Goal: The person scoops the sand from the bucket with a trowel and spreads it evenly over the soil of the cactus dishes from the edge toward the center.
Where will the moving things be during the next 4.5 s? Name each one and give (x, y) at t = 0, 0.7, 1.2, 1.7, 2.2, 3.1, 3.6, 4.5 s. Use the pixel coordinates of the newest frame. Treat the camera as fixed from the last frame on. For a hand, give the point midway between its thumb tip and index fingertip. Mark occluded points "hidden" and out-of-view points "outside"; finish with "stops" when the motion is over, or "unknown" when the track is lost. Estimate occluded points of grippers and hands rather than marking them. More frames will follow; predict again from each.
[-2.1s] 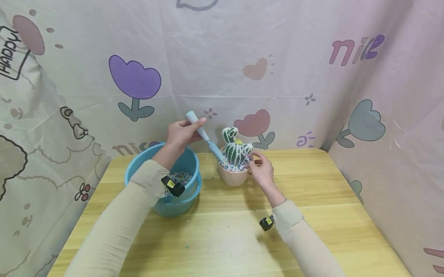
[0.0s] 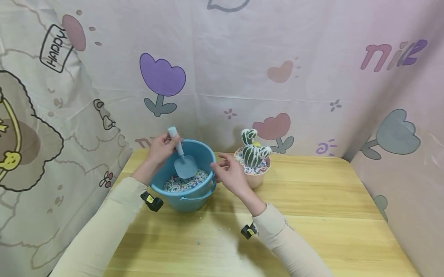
light blue trowel: (181, 154) (187, 156) (188, 161) (187, 165) (188, 167) (185, 165) (183, 168) (181, 165)
left hand: (173, 135) (182, 143) (183, 151) (183, 153) (185, 154) (181, 154) (180, 156) (179, 148)

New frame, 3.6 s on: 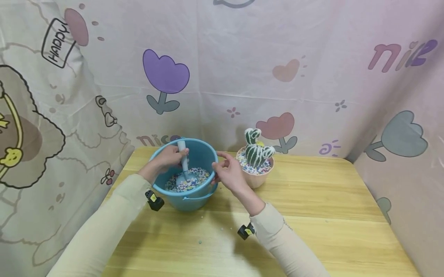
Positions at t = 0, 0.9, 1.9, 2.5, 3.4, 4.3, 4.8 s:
light blue trowel: (185, 167) (183, 164) (183, 157) (184, 148) (204, 141) (215, 140) (220, 141)
left hand: (183, 155) (181, 147) (174, 136) (169, 129) (183, 125) (195, 124) (201, 124)
right hand: (209, 159) (209, 159) (209, 159) (213, 160) (260, 162) (268, 160) (269, 162)

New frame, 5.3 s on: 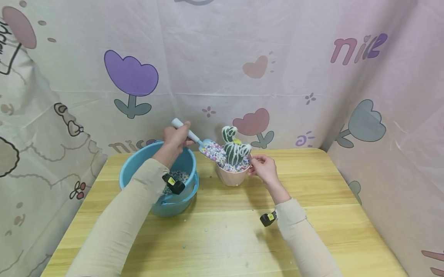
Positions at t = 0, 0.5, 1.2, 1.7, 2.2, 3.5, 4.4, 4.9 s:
left hand: (179, 126) (180, 126) (181, 126) (183, 127) (184, 127) (184, 127) (187, 126) (188, 126)
right hand: (247, 159) (246, 161) (243, 162) (241, 162) (244, 160) (239, 155) stops

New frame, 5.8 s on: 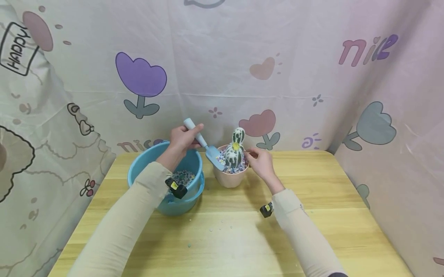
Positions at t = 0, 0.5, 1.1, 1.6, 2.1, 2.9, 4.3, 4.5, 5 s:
light blue trowel: (205, 146) (206, 147) (204, 144) (204, 142) (199, 137) (176, 135) (166, 165) stops
left hand: (194, 127) (195, 127) (194, 128) (195, 123) (186, 116) (161, 113) (155, 148) (156, 151) (155, 155)
right hand: (242, 153) (244, 154) (242, 157) (242, 157) (241, 158) (242, 159) (249, 155) stops

